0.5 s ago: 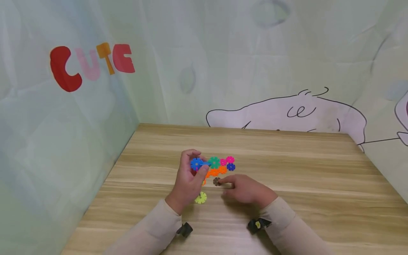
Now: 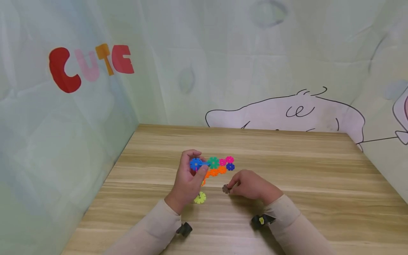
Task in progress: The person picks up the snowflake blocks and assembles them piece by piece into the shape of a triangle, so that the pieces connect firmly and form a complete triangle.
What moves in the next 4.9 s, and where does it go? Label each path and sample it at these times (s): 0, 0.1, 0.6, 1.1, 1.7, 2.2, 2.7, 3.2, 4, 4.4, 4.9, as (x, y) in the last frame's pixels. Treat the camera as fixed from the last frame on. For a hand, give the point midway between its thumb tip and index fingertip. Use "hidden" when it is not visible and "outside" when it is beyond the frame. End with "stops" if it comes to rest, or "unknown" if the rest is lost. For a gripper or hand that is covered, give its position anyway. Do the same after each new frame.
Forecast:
multicolored snowflake block assembly: (199, 164) (199, 164) (199, 164) (199, 164) (200, 166) (204, 170) (205, 172) (202, 168) (193, 162) stops
brown snowflake block: (226, 188) (227, 189) (229, 195) (226, 178) (226, 165) (227, 168) (228, 170) (225, 166) (217, 158) stops
orange snowflake block: (204, 181) (204, 181) (204, 181) (204, 181) (204, 181) (204, 181) (204, 181) (204, 181) (204, 181) (205, 183) (223, 189)
left hand: (197, 159) (197, 159) (197, 159) (199, 160) (202, 164) (206, 168) (208, 170) (204, 165) (194, 157) stops
right hand: (220, 190) (220, 189) (222, 195) (217, 178) (216, 164) (216, 167) (216, 169) (215, 166) (198, 182) (200, 189) (215, 191)

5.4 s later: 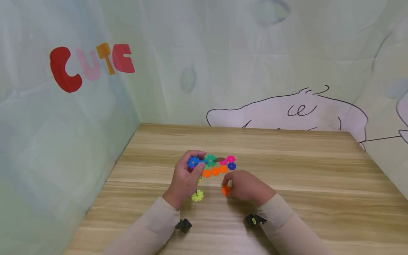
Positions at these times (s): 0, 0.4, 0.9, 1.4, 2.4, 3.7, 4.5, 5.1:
orange snowflake block: (226, 191) (227, 195) (225, 168) (229, 158) (229, 161) (227, 160) stops
dark blue snowflake block: (231, 166) (231, 166) (231, 166) (231, 166) (231, 166) (231, 171) (238, 184) (234, 168)
right hand: (218, 190) (221, 193) (216, 168) (222, 156) (221, 159) (225, 176) (230, 184) (226, 166)

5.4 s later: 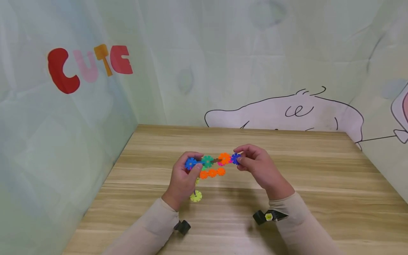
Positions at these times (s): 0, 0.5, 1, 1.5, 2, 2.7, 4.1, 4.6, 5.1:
multicolored snowflake block assembly: (194, 164) (193, 164) (194, 166) (196, 167) (195, 164) (199, 162) (196, 181) (198, 185) (198, 187)
brown snowflake block: (215, 160) (215, 161) (216, 163) (218, 165) (216, 162) (221, 161) (215, 183) (215, 189) (216, 192)
orange snowflake block: (224, 159) (224, 159) (224, 161) (225, 163) (225, 161) (230, 163) (223, 184) (223, 190) (224, 193)
dark blue snowflake block: (236, 159) (236, 157) (235, 160) (235, 162) (235, 160) hidden (232, 185) (231, 193) (232, 197)
orange snowflake block: (221, 171) (221, 171) (221, 171) (221, 171) (221, 171) (221, 171) (221, 171) (220, 172) (228, 180)
left hand: (195, 160) (195, 160) (196, 163) (198, 165) (196, 160) (194, 156) (189, 149) (195, 154) (195, 156)
right hand: (229, 155) (225, 156) (223, 158) (223, 161) (219, 156) (215, 162) (213, 169) (215, 172) (223, 178)

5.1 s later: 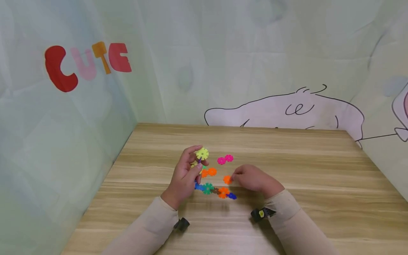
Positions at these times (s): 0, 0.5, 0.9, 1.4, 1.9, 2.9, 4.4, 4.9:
brown snowflake block: (216, 191) (216, 190) (216, 190) (217, 193) (218, 195) (217, 201) (216, 193) (216, 193)
orange snowflake block: (224, 192) (224, 192) (224, 192) (224, 194) (226, 197) (224, 205) (224, 195) (223, 195)
dark blue snowflake block: (232, 196) (233, 195) (232, 195) (232, 198) (233, 201) (232, 210) (231, 198) (231, 197)
orange snowflake block: (228, 179) (229, 186) (231, 186) (222, 162) (219, 163) (217, 169) (212, 162) (212, 161)
orange snowflake block: (212, 171) (212, 171) (212, 171) (212, 171) (212, 171) hidden (219, 173) (230, 178)
left hand: (195, 155) (193, 155) (193, 156) (195, 157) (198, 161) (200, 165) (196, 157) (195, 157)
right hand: (223, 177) (223, 185) (226, 186) (214, 162) (210, 164) (209, 168) (213, 168) (223, 179)

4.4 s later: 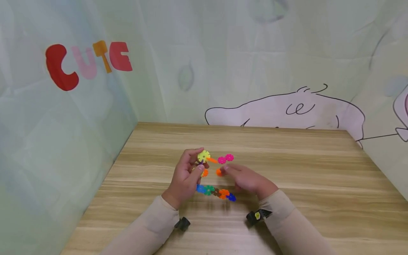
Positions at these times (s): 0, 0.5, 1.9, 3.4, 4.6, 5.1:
orange snowflake block: (212, 161) (212, 160) (211, 161) (204, 162) stops
orange snowflake block: (219, 172) (230, 178) (221, 163) (212, 163) stops
orange snowflake block: (205, 173) (205, 173) (205, 173) (205, 173) (210, 173) (226, 182)
right hand: (213, 168) (223, 178) (216, 162) (213, 159) (207, 169) (218, 181)

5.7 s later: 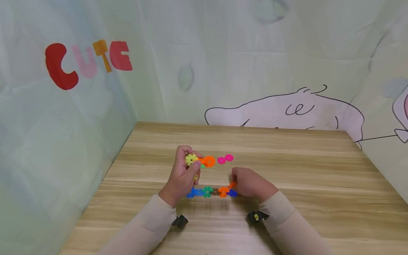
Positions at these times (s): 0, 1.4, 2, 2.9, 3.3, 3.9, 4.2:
dark blue snowflake block: (233, 193) (232, 201) (232, 202) (232, 199) (232, 189) stops
orange snowflake block: (233, 185) (223, 164) (221, 165) (222, 163) (215, 160) stops
left hand: (189, 158) (198, 162) (199, 163) (199, 162) (193, 155) stops
right hand: (227, 185) (212, 164) (211, 166) (212, 161) (221, 158) (220, 162) (223, 166)

